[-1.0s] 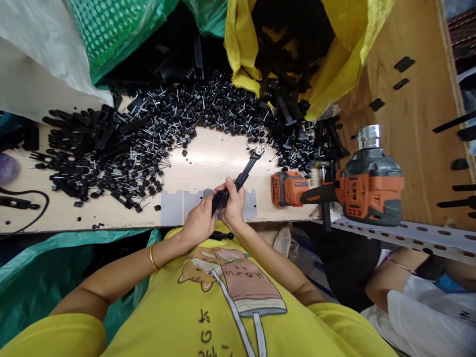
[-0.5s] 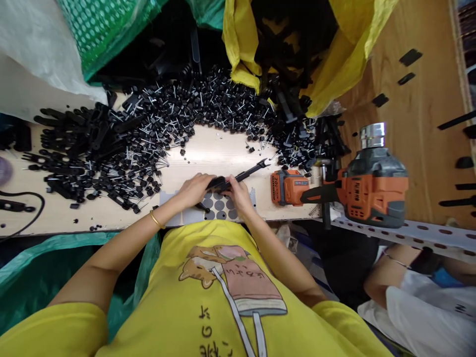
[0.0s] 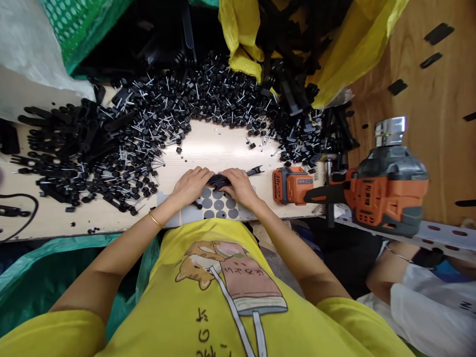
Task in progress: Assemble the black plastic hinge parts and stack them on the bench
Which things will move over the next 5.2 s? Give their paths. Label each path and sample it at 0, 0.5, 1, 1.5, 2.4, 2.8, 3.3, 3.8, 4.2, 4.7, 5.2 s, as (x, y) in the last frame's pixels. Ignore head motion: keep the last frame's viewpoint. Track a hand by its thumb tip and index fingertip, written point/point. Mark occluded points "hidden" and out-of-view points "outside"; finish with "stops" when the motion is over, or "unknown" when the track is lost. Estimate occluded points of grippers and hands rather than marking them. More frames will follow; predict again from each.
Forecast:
black plastic hinge assembly: (219, 181) (221, 181) (213, 179) (207, 181) (215, 180) (215, 180) (214, 181) (204, 185) (205, 183) (227, 184) (213, 210)
black-headed metal pin: hidden (248, 145) (236, 178) (227, 179) hidden hidden hidden hidden hidden hidden hidden
black-headed metal pin: hidden hidden (175, 156) (181, 179) hidden hidden hidden hidden hidden hidden hidden
left hand: (207, 183)/(213, 175) (205, 173)/(218, 160) (176, 163)/(180, 152) (177, 180)/(186, 178) (195, 178)/(197, 171) (195, 181)/(196, 174) (196, 184)/(195, 169) (208, 196)/(189, 177) (207, 197)/(194, 174) (200, 200)/(218, 179) (195, 211)/(215, 195)
right hand: (219, 187)/(216, 175) (247, 148)/(243, 144) (241, 180)/(235, 179) (229, 178)/(226, 178) (229, 191)/(231, 174) (229, 190)/(229, 174) (230, 192)/(230, 176) (212, 185)/(197, 174) (215, 186)/(200, 175) (236, 195)/(238, 185) (225, 221)/(226, 216)

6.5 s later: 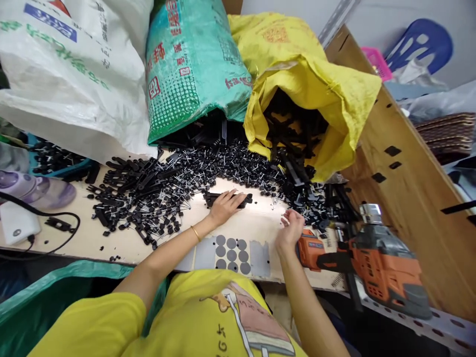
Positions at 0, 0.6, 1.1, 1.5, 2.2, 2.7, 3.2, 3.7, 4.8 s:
black plastic hinge channel: hidden (212, 142) (236, 229) (232, 232) (235, 234) (235, 225) (236, 229) (237, 230) (240, 228)
short black plastic hinge link: hidden hidden (169, 171) (207, 229) (210, 221) (211, 225) (220, 226) (225, 227) (230, 223)
left hand: (242, 212)/(245, 199) (234, 200)/(238, 194) (178, 177)/(179, 170) (206, 230)/(213, 227) (213, 225)/(209, 209) (213, 227)/(215, 218) (220, 228)/(222, 217) (226, 228)/(228, 219) (231, 225)/(235, 219)
right hand: (288, 213)/(283, 207) (218, 145)/(218, 140) (252, 239)/(250, 230) (242, 237)/(240, 229) (258, 236)/(250, 233) (233, 233)/(236, 229) (238, 237)/(244, 232) (238, 237)/(236, 217) (240, 238)/(240, 215)

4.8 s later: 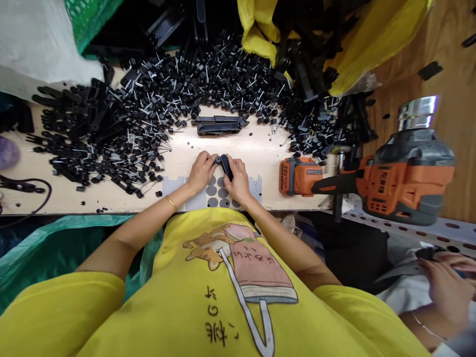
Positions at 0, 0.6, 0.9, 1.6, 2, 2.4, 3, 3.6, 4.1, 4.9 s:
black plastic hinge channel: (226, 167) (225, 166) (225, 166) (226, 166) (225, 173) (222, 177) (220, 164) (220, 182) (219, 178) (222, 167)
long forked black hinge arm: hidden hidden hidden hidden (310, 68) (305, 62) (268, 142) (241, 151) (242, 152) (258, 153)
left hand: (217, 165)/(221, 158) (217, 161)/(220, 151) (218, 161)/(222, 150) (220, 162)/(224, 153) (213, 162)/(216, 148) (213, 175)/(225, 164) (224, 171)/(219, 167) (220, 189)/(218, 180) (214, 186)/(214, 175) (218, 171)/(220, 162)
right hand: (227, 176)/(226, 152) (228, 176)/(225, 149) (227, 176)/(225, 148) (227, 175)/(225, 149) (255, 140)/(259, 120) (305, 81)/(311, 73) (247, 150)/(245, 157) (227, 154)/(231, 170) (229, 149)/(226, 166) (223, 173)/(222, 159)

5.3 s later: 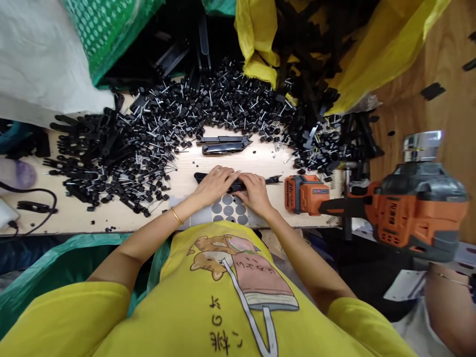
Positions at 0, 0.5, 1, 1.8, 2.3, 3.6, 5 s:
black plastic hinge channel: (223, 181) (211, 178) (212, 177) (220, 182) (220, 182) (220, 184) (217, 189)
short black plastic hinge link: hidden (205, 186) (204, 186) (207, 194) (207, 194) (210, 199) (208, 206)
long forked black hinge arm: (264, 180) (260, 191) (262, 190) (282, 217) (282, 217) (279, 207) (266, 219)
black-headed metal pin: hidden hidden hidden (263, 155) (252, 171) hidden hidden
left hand: (228, 187)/(239, 177) (211, 191)/(198, 171) (209, 191)/(201, 172) (190, 144)/(193, 142) (194, 174)/(192, 170) (206, 188)/(207, 180) (208, 199)/(211, 187)
right hand: (233, 190)/(235, 177) (217, 185)/(214, 172) (216, 184)/(210, 175) (268, 149)/(266, 147) (252, 181)/(251, 175) (241, 185)/(238, 183) (235, 197)/(233, 182)

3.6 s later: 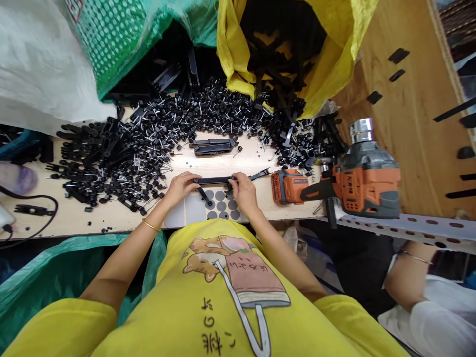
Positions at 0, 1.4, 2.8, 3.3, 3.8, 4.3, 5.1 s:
black plastic hinge channel: (213, 181) (211, 188) (215, 191) (209, 199) (207, 196) (208, 178) (213, 211)
short black plastic hinge link: (205, 196) (204, 204) (220, 219) (213, 221) (208, 216) hidden hidden
long forked black hinge arm: (254, 177) (247, 193) (227, 143) (232, 137) (236, 144) (232, 155) hidden
left hand: (200, 184)/(201, 178) (203, 196)/(205, 186) (220, 201)/(217, 202) (212, 180)/(218, 189) (213, 189)/(217, 186) (208, 186)/(206, 164) (201, 216)/(213, 197)
right hand: (231, 181)/(230, 179) (228, 194)/(225, 180) (220, 162)/(220, 175) (216, 163)/(216, 178) (221, 161)/(219, 175) (236, 161)/(228, 163) (224, 219)/(231, 212)

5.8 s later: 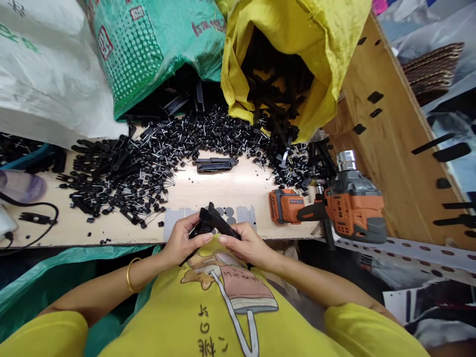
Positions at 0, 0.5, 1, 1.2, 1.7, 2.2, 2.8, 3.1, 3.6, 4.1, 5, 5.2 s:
black plastic hinge channel: (216, 223) (220, 212) (229, 199) (214, 184) (212, 178) (215, 180) (210, 178) stops
black plastic hinge channel: hidden hidden hidden hidden hidden hidden (209, 116) (223, 130) (234, 190) (228, 198) (223, 208) (221, 209)
short black plastic hinge link: hidden hidden hidden hidden hidden hidden hidden hidden (130, 179) (193, 209) (203, 205) (205, 205)
left hand: (212, 234)/(217, 221) (217, 216)/(222, 198) (242, 207)/(239, 184) (233, 194)/(236, 179) (224, 184)/(220, 163) (222, 185)/(220, 167) (196, 171)/(192, 158) (125, 168)/(119, 161) (139, 180)/(139, 176) (200, 206)/(196, 194) (207, 205)/(208, 197) (209, 206)/(209, 197)
right hand: (216, 241)/(234, 248) (226, 222)/(228, 238) unknown

